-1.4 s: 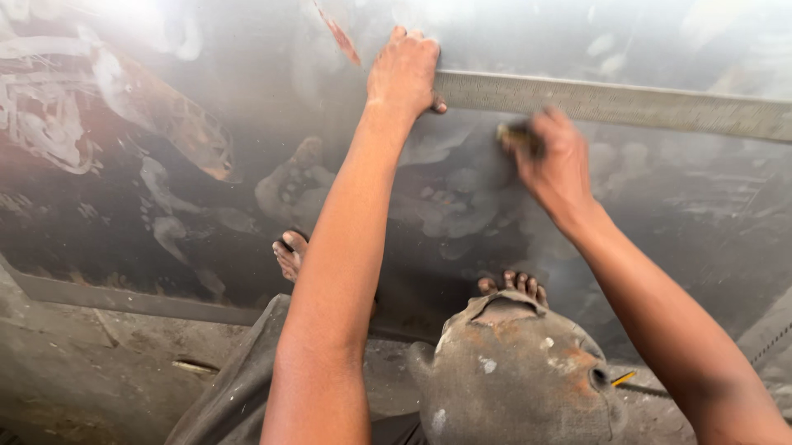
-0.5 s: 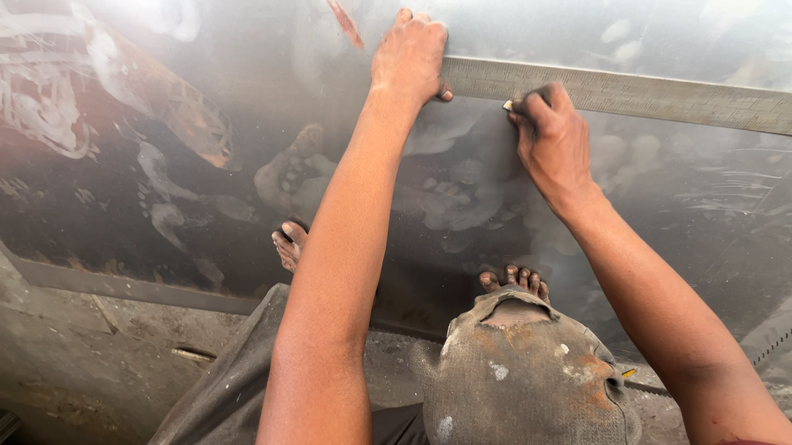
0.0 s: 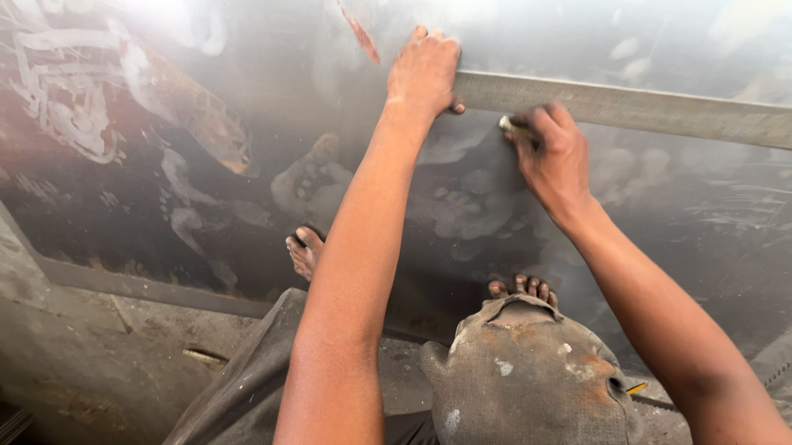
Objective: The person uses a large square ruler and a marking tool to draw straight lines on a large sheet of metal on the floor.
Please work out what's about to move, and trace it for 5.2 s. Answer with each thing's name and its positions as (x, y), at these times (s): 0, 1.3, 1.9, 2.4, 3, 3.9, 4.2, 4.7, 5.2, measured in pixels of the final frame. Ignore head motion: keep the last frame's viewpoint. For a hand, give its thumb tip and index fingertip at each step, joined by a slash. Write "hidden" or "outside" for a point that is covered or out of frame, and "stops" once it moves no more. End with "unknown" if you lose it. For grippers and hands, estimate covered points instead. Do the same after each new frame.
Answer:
large L-shaped steel square ruler: (646, 109) (638, 109) (657, 103) (654, 100) (636, 71) (424, 76) (439, 35) (404, 50) outside
small yellow marking tool: (517, 127) (494, 114) (561, 120) (535, 102) (775, 97) hidden hidden hidden hidden
left hand: (459, 110)/(445, 66) (458, 104)/(448, 59) (460, 104)/(449, 57) (458, 101)/(447, 54) (409, 85)/(389, 38) (450, 76)/(430, 49) (533, 49)/(569, 22) (470, 35)/(492, 18) (225, 5)/outside
right hand: (513, 134)/(519, 124) (491, 119)/(499, 116) (552, 123)/(565, 111) (525, 109)/(536, 93) (746, 107)/outside (555, 101)/(590, 63) (681, 83)/(746, 37) (622, 92)/(665, 57) (575, 49)/(575, 54)

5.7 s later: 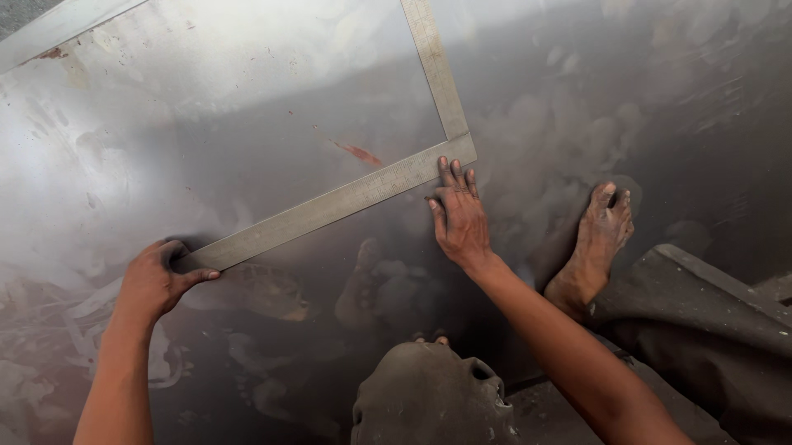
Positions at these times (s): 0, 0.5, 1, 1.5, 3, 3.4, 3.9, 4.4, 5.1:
large L-shaped steel square ruler: (332, 206) (339, 203) (339, 205) (321, 211) (360, 222) (368, 226) (357, 220) (346, 223) (278, 244)
small yellow marking tool: hidden (498, 109) hidden hidden (290, 262) (288, 262) (284, 263) hidden hidden
left hand: (220, 277)/(185, 259) (221, 275)/(187, 262) (226, 275)/(192, 260) (196, 281)/(160, 267) (228, 277)/(202, 247) (230, 273)/(206, 244) (222, 275)/(195, 243) (206, 270)/(167, 243) (241, 255)/(179, 234)
right hand: (433, 199)/(435, 197) (498, 126)/(499, 129) (449, 202)/(450, 203) (454, 204)/(454, 206) (292, 267)/(289, 259) (350, 329)/(354, 313) (285, 267)/(283, 259) (341, 348)/(343, 339) (337, 364)/(341, 317)

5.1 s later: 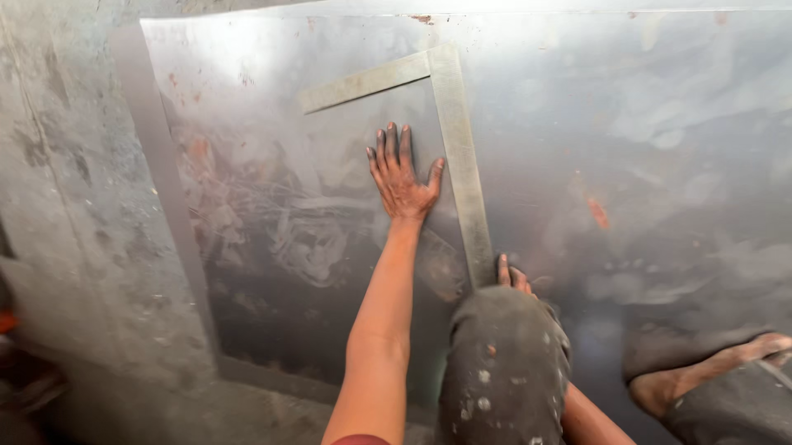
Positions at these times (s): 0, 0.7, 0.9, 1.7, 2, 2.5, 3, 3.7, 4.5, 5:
large L-shaped steel square ruler: (463, 167) (471, 129) (501, 126) (515, 111) (519, 114) (520, 117) (519, 122) (526, 111) (509, 80) (517, 85)
small yellow marking tool: hidden hidden hidden hidden hidden hidden hidden hidden outside (642, 37)
left hand: (444, 159)/(405, 125) (490, 140)/(445, 94) (510, 77)/(467, 30) (528, 52)/(492, 5) (536, 56)/(501, 7) (538, 53)/(509, 24) (535, 57)/(505, 29) (541, 50)/(508, 4) (515, 68)/(502, 20) (523, 61)/(512, 12)
right hand: (481, 293)/(501, 250) (486, 279)/(509, 244) (503, 254)/(531, 226) (508, 246)/(536, 222) (507, 246)/(536, 223) (505, 242)/(537, 217) (509, 243)/(538, 220) (509, 240)/(538, 217) outside (536, 193)/(531, 160)

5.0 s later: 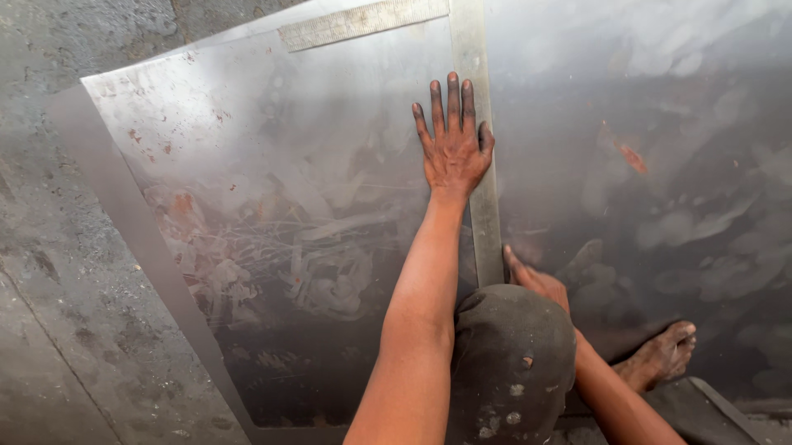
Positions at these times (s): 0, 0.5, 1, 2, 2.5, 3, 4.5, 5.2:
large L-shaped steel square ruler: (480, 155) (488, 176) (502, 189) outside outside outside outside outside
small yellow marking tool: (604, 112) (724, 215) outside hidden hidden hidden outside outside
left hand: (483, 128)/(467, 81) (485, 121)/(466, 78) (500, 109)/(470, 66) outside outside outside outside outside
right hand: (511, 264)/(503, 232) (520, 241)/(513, 212) outside outside outside outside outside outside

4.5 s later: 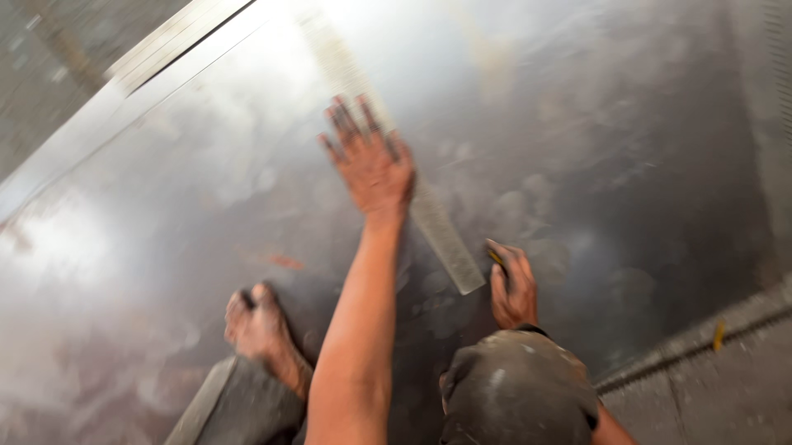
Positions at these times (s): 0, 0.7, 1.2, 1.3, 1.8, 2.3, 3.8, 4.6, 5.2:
large L-shaped steel square ruler: (394, 155) (411, 154) (437, 170) (438, 168) (448, 160) (444, 160) (449, 158) (455, 167) (449, 160)
small yellow marking tool: (496, 257) (422, 51) (422, 13) (420, 14) (415, 28) (523, 243) (506, 278) (511, 279) (517, 266)
left hand: (397, 132)/(359, 95) (414, 135)/(371, 102) (444, 143)/(408, 105) (444, 143)/(408, 105) (448, 140)/(419, 101) (444, 128)/(409, 93) (448, 119)/(408, 78) (450, 120)/(412, 92) (440, 119)/(411, 83)
right hand: (489, 264)/(488, 242) (427, 65)/(421, 48) (431, 34)/(432, 3) (427, 34)/outside (422, 39)/(412, 17) (530, 267)/(521, 244) (484, 282)/(510, 256) (490, 281)/(515, 256) (477, 59)/(467, 64)

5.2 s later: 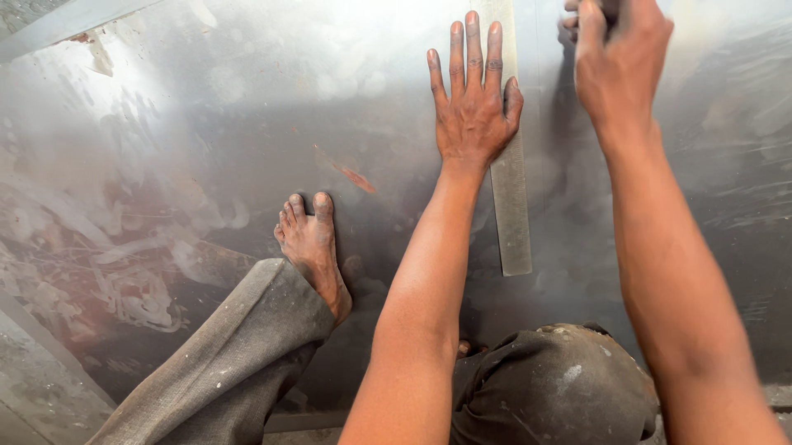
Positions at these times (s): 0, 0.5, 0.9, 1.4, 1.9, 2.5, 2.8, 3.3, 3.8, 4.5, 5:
large L-shaped steel square ruler: (505, 133) (503, 137) (508, 135) (503, 140) (493, 122) (488, 131) (487, 130) (482, 127) (481, 128) (487, 138) (475, 132)
small yellow marking tool: (535, 264) (545, 254) (553, 246) (524, 254) (514, 255) (512, 255) (512, 252) (507, 260) (508, 261) (514, 258) (536, 29)
left hand: (510, 82)/(494, 26) (505, 91)/(491, 35) (522, 77)/(494, 27) (518, 72)/(491, 35) (507, 71)/(484, 3) (500, 65)/(472, 5) (496, 70)/(461, 18) (497, 78)/(467, 16) (491, 81)/(462, 20) (496, 79)/(464, 32) (474, 78)/(454, 26)
right hand: (588, 21)/(575, 23) (530, 54)/(519, 28) (561, 266)/(559, 247) (492, 265)/(530, 240) (485, 265)/(523, 241) (482, 265)/(521, 243) (483, 263)/(519, 240) (479, 268)/(512, 248) (481, 268)/(513, 248) (486, 266)/(519, 245) (542, 56)/(545, 49)

